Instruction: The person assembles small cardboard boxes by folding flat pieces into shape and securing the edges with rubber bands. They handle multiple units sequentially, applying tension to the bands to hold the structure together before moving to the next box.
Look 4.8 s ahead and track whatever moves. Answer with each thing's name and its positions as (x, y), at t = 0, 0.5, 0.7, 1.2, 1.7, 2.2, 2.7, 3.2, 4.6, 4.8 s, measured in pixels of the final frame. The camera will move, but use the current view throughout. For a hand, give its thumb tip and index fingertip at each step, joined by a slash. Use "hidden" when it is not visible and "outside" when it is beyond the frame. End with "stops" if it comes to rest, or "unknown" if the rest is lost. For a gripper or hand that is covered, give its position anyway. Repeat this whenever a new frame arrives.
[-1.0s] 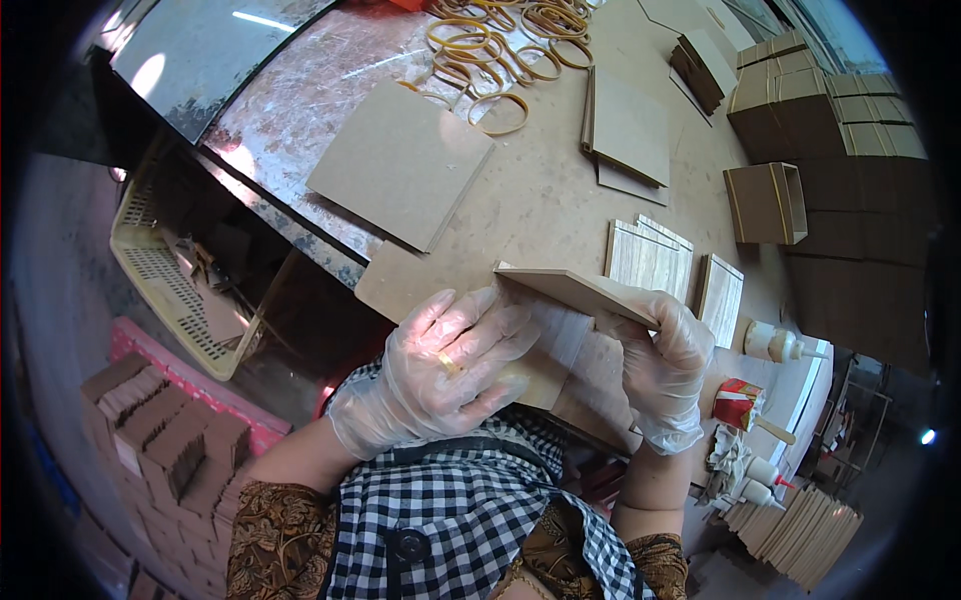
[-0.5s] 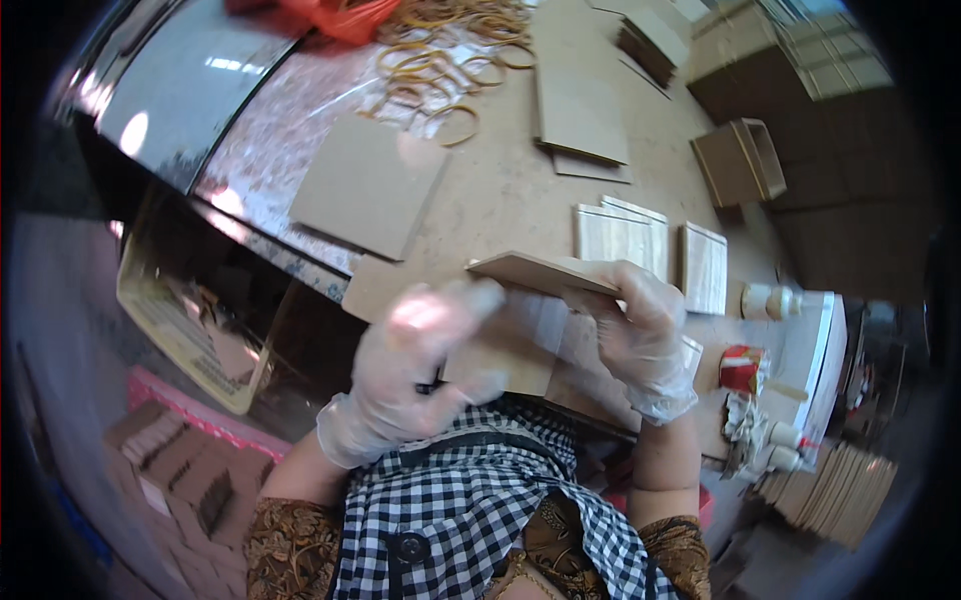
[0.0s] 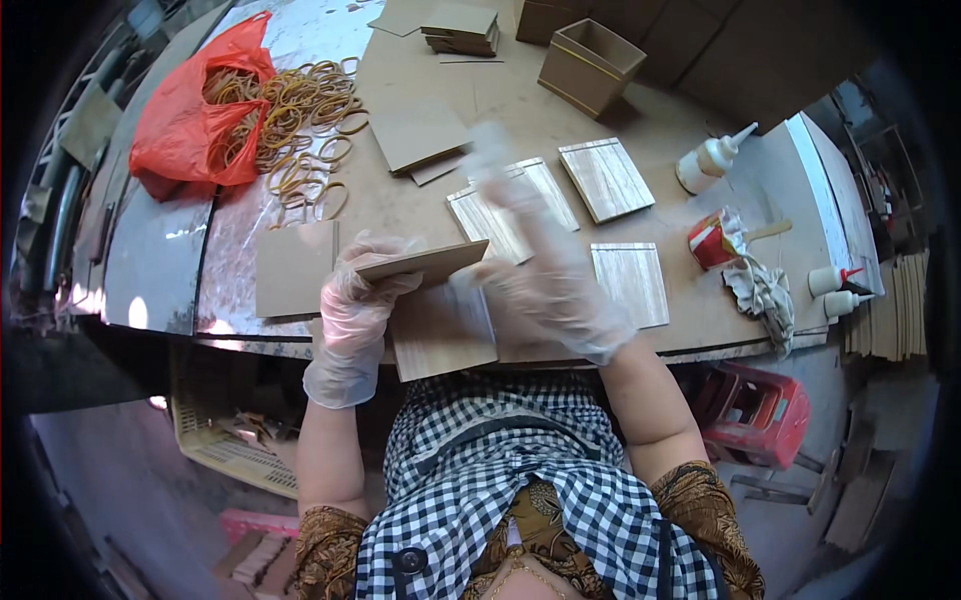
grooved wood-grain side panel: (486, 222) (486, 222) (486, 222) (505, 212) (505, 188) (503, 188) (503, 190) (505, 189) (506, 214) (486, 213)
left hand: (416, 280)/(405, 266) (410, 273)/(405, 255) (409, 272)/(402, 253) (406, 277)/(396, 261) (411, 279)/(401, 268) (415, 278)/(408, 268) (420, 282)/(417, 266) (422, 281)/(418, 267) (430, 278)/(425, 250) (424, 274)/(420, 253)
right hand: (484, 241)/(494, 202) (537, 266)/(517, 265) (545, 259)/(521, 257) (543, 257)/(515, 266) (556, 216)/(539, 212) (491, 252)/(568, 150) (505, 230)/(492, 107) (514, 218)/(478, 111) (561, 252)/(541, 173) (510, 298)/(543, 197)

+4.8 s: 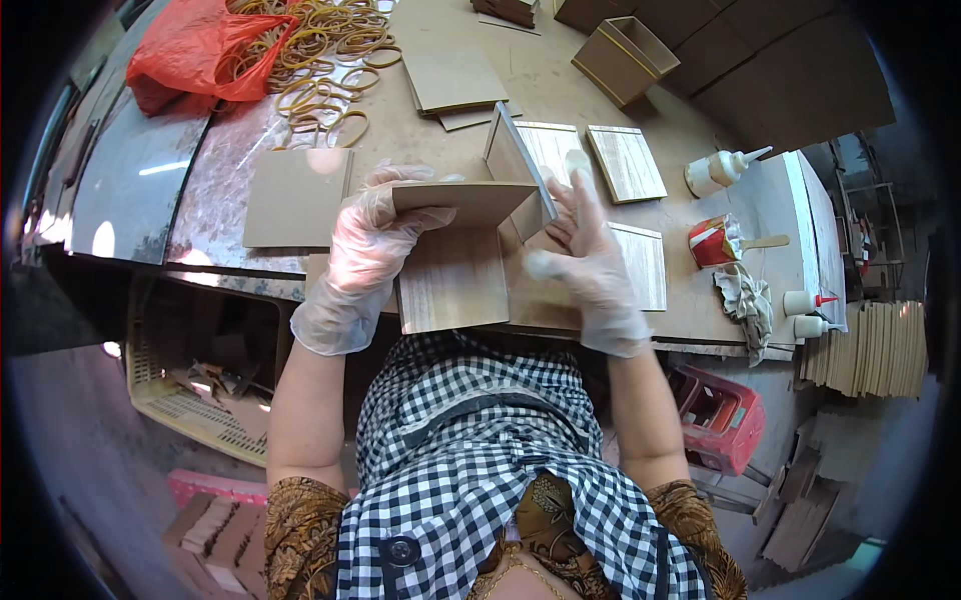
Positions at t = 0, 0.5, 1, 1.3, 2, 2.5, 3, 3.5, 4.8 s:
plain brown board panel: (463, 202) (462, 203) (456, 202) (458, 204) (464, 204) (471, 207) (472, 210) (466, 200) (430, 197)
grooved wood-grain side panel: (518, 169) (576, 177) (563, 245) (556, 250) (549, 259) (541, 261) (539, 263) (533, 254) (481, 233)
left hand: (444, 220)/(446, 196) (446, 225)/(450, 197) (438, 221)/(442, 198) (442, 225)/(444, 199) (446, 220)/(449, 202) (438, 222)/(447, 199) (443, 233)/(458, 207) (440, 216)/(446, 195) (611, 313)/(639, 207)
right hand: (538, 256)/(572, 167) (555, 224)/(553, 211) (546, 286)/(546, 271) (538, 293)/(539, 279) (527, 304)/(533, 287) (521, 308)/(525, 291) (522, 311)/(527, 281) (512, 308)/(528, 263) (636, 370)/(627, 365)

